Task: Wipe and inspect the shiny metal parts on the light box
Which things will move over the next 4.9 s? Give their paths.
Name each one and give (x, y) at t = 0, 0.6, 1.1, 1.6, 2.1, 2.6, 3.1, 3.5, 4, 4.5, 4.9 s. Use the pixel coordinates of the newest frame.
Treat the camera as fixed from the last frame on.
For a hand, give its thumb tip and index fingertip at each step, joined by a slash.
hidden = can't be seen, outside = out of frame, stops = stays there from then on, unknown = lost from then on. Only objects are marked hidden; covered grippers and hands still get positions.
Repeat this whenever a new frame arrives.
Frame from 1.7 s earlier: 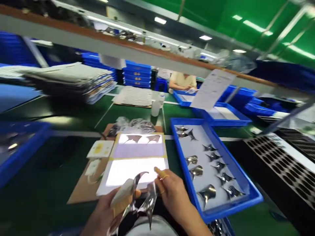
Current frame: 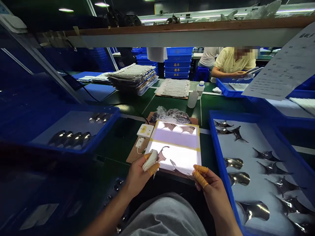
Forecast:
white wiping cloth: (150, 161) (144, 171) (145, 167) (156, 169) (154, 171) (142, 152) (165, 143) (154, 145) (146, 151) (145, 156) (176, 162)
shiny curved metal part: (161, 155) (155, 163) (157, 160) (169, 165) (168, 166) (152, 149) (172, 147) (168, 145) stops
shiny curved metal part: (180, 172) (176, 171) (186, 170) (188, 176) (188, 176) (176, 160) (173, 158) (168, 155) (168, 155) (185, 156) (179, 151)
left hand: (159, 163)/(157, 155) (153, 173)/(151, 164) (155, 172)/(152, 164) (165, 175)/(165, 171) (161, 178)/(161, 174) (147, 155)/(146, 147) (168, 149)/(170, 143) (157, 147)/(158, 140) (150, 153)/(151, 148) (147, 160)/(152, 153) (171, 166)/(174, 164)
right hand: (194, 174)/(193, 167) (191, 171)/(190, 165) (200, 171)/(199, 164) (201, 182)/(204, 171) (192, 178)/(195, 165) (179, 152)/(180, 150) (178, 155)/(180, 152) (174, 155)/(177, 152) (170, 160)/(172, 150) (186, 158)/(179, 161) (184, 152)/(177, 158)

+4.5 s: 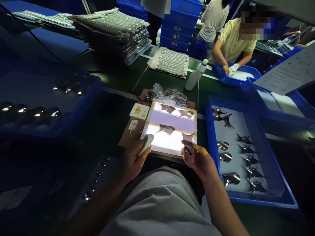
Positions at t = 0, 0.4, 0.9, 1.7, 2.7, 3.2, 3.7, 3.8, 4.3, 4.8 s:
white wiping cloth: (146, 144) (179, 149) (162, 136) (148, 134) (148, 135) (151, 135) (155, 135) (156, 135) (159, 133) hidden
shiny curved metal part: (166, 130) (166, 130) (166, 130) (166, 130) (164, 129) (199, 116) (226, 123) (225, 124) (220, 125) (220, 125)
shiny curved metal part: (188, 143) (182, 135) (180, 137) (162, 138) (162, 138) (196, 128) (223, 130) (222, 131) stops
left hand: (148, 148)/(153, 140) (174, 153)/(177, 151) (153, 142)/(165, 137) (143, 142)/(150, 131) (142, 143)/(151, 132) unknown
right hand: (191, 146)/(181, 147) (187, 139)/(179, 144) (184, 138)/(174, 142) (172, 136)/(174, 135) (170, 132)/(169, 136) (202, 122)/(201, 127) (226, 125)/(225, 130) (222, 126)/(223, 131) (218, 116)/(220, 112) (214, 113)/(214, 112)

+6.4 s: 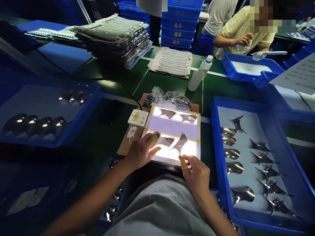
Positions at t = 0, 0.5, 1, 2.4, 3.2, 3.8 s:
white wiping cloth: (154, 138) (153, 134) (162, 133) (161, 142) (146, 145) (145, 148)
shiny curved metal part: (165, 142) (162, 136) (171, 140) (182, 131) (170, 137) (167, 139)
shiny curved metal part: (180, 144) (174, 148) (167, 152) (170, 148) (166, 150) (166, 150)
left hand: (158, 147)/(159, 135) (153, 142)/(157, 131) (161, 143)/(167, 132) (160, 151)/(165, 137) (152, 151)/(151, 140) (150, 153)/(150, 143)
right hand: (183, 157)/(184, 157) (180, 146)/(181, 141) (172, 153)/(175, 148) (183, 136)/(187, 131) (181, 150)/(177, 143) (176, 142)/(172, 135)

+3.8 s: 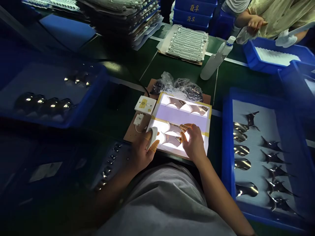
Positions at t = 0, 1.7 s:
white wiping cloth: (152, 136) (182, 140)
shiny curved metal part: (172, 140) (192, 148)
left hand: (157, 141)/(157, 131) (175, 144)/(184, 141)
right hand: (184, 132)/(180, 125) (196, 144)/(187, 147)

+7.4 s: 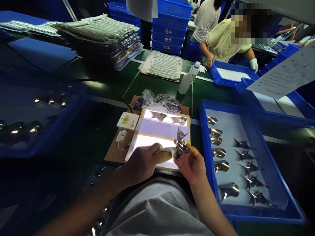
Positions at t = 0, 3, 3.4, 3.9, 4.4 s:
white wiping cloth: (164, 155) hidden (151, 151) (148, 151) (149, 144)
shiny curved metal part: (181, 142) (212, 114) stops
shiny curved metal part: (253, 182) (222, 160) (162, 137) (157, 148) (157, 148)
shiny curved metal part: (260, 199) (214, 163) (163, 149) (179, 143) (167, 145)
right hand: (187, 144)/(178, 145) (224, 185)/(218, 183) (174, 170)/(165, 159) (182, 152)/(181, 150) (179, 150)/(171, 140)

